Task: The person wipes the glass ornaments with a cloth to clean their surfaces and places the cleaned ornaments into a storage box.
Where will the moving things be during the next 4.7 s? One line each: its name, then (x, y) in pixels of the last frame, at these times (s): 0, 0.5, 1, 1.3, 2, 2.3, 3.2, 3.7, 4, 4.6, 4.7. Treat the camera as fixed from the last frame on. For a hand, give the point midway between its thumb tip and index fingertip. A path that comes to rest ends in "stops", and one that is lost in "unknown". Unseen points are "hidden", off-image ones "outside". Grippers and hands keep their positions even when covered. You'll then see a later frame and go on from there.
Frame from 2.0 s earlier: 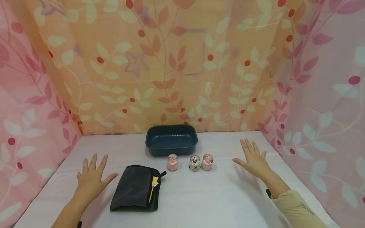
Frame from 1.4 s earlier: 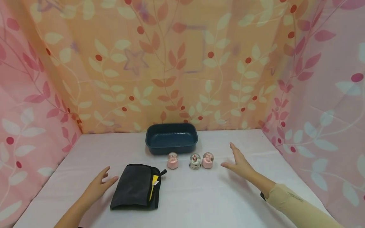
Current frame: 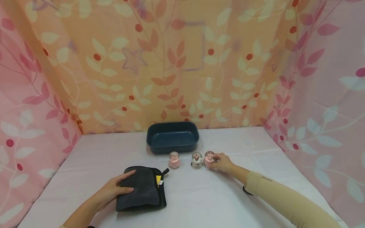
dark gray and yellow cloth: (141, 189) (143, 184) (144, 181) (144, 177) (147, 164) (154, 160) (163, 160) (158, 163) (151, 155) (160, 148) (159, 147)
glass snow globe with pink base: (209, 159) (210, 159) (212, 159) (215, 159) (214, 153) (201, 154) (177, 162) (173, 164) (175, 156) (176, 149) (176, 149)
left hand: (133, 181) (134, 177) (135, 174) (135, 169) (138, 157) (144, 152) (161, 153) (150, 150) (141, 145) (156, 145) (154, 144)
right hand: (209, 164) (208, 164) (209, 163) (212, 163) (211, 157) (199, 157) (172, 166) (169, 165) (174, 159) (174, 147) (174, 147)

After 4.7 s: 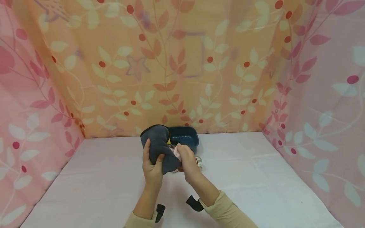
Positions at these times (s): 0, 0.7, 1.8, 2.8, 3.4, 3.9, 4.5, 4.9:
dark gray and yellow cloth: (160, 149) (166, 143) (166, 150) (163, 150) (164, 145) (164, 145) (164, 152) (166, 149)
glass snow globe with pink base: (176, 151) (179, 146) (181, 148) (182, 141) (180, 146) stops
left hand: (156, 146) (166, 138) (158, 136) (154, 143) (163, 142) (160, 141) stops
right hand: (175, 149) (174, 148) (182, 148) (181, 142) (176, 145) stops

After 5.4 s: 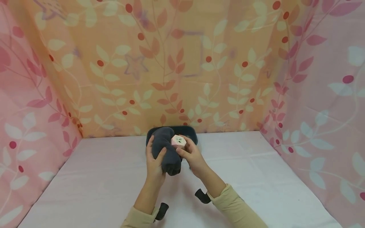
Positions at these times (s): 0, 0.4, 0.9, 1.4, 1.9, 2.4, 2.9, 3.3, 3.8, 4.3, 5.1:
dark gray and yellow cloth: (166, 150) (164, 153) (159, 147) (159, 149) (163, 149) (163, 152) (165, 152) (166, 152) (156, 152) (168, 153) (166, 155)
glass snow globe with pink base: (179, 142) (178, 144) (183, 144) (181, 146) (177, 148) (177, 152) (181, 153) (180, 154) (183, 155) (185, 156) (183, 151)
left hand: (159, 142) (157, 144) (152, 143) (154, 143) (163, 146) (160, 146) (163, 147) (165, 148) (154, 145) (169, 147) (162, 146)
right hand: (176, 143) (175, 146) (182, 142) (181, 145) (176, 146) (175, 151) (179, 154) (176, 155) (180, 154) (177, 157) (180, 153)

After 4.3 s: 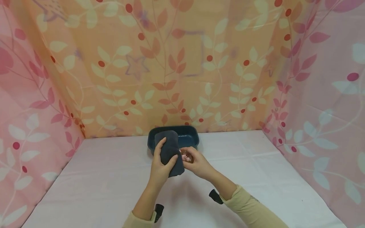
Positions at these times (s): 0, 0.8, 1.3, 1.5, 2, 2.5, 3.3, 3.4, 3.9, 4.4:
dark gray and yellow cloth: (169, 153) (167, 155) (165, 153) (167, 152) (163, 152) (165, 151) (167, 152) (166, 152) (159, 150) (168, 153)
glass snow globe with pink base: (186, 156) (184, 151) stops
left hand: (170, 147) (163, 146) (162, 145) (165, 145) (159, 145) (161, 146) (166, 148) (163, 148) (155, 146) (164, 146)

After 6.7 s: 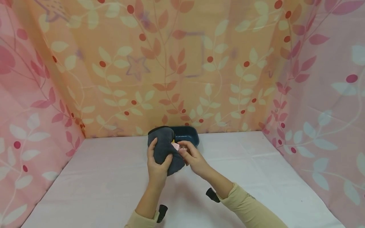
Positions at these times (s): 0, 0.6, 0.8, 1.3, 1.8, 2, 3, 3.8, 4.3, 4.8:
dark gray and yellow cloth: (165, 151) (169, 151) (168, 152) (167, 152) (171, 154) (172, 156) (166, 157) (166, 157) (173, 159) (171, 157)
glass snow globe with pink base: (179, 148) (184, 149) (182, 150) (182, 152) (186, 158) (186, 159) (185, 160) (187, 160) stops
left hand: (163, 147) (164, 146) (165, 147) (164, 148) (169, 149) (169, 151) (162, 150) (162, 153) (170, 153) (167, 151)
right hand: (177, 148) (182, 148) (181, 147) (183, 148) (185, 152) (187, 155) stops

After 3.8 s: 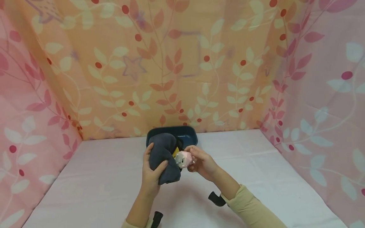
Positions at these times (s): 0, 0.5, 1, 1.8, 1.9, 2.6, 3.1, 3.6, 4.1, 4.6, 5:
dark gray and yellow cloth: (164, 158) (171, 159) (169, 157) (166, 159) (162, 159) (147, 163) (145, 163) (142, 165) (140, 167) stops
glass snow globe with pink base: (185, 160) (187, 159) (188, 160) (186, 156) (187, 155) (191, 138) (190, 133) (187, 135) (184, 137) stops
left hand: (160, 153) (168, 154) (164, 152) (161, 153) (156, 152) (139, 154) (138, 154) (135, 156) (133, 158) stops
right hand: (186, 152) (188, 154) (187, 154) (185, 149) (186, 147) (188, 133) (188, 130) (185, 132) (183, 135) stops

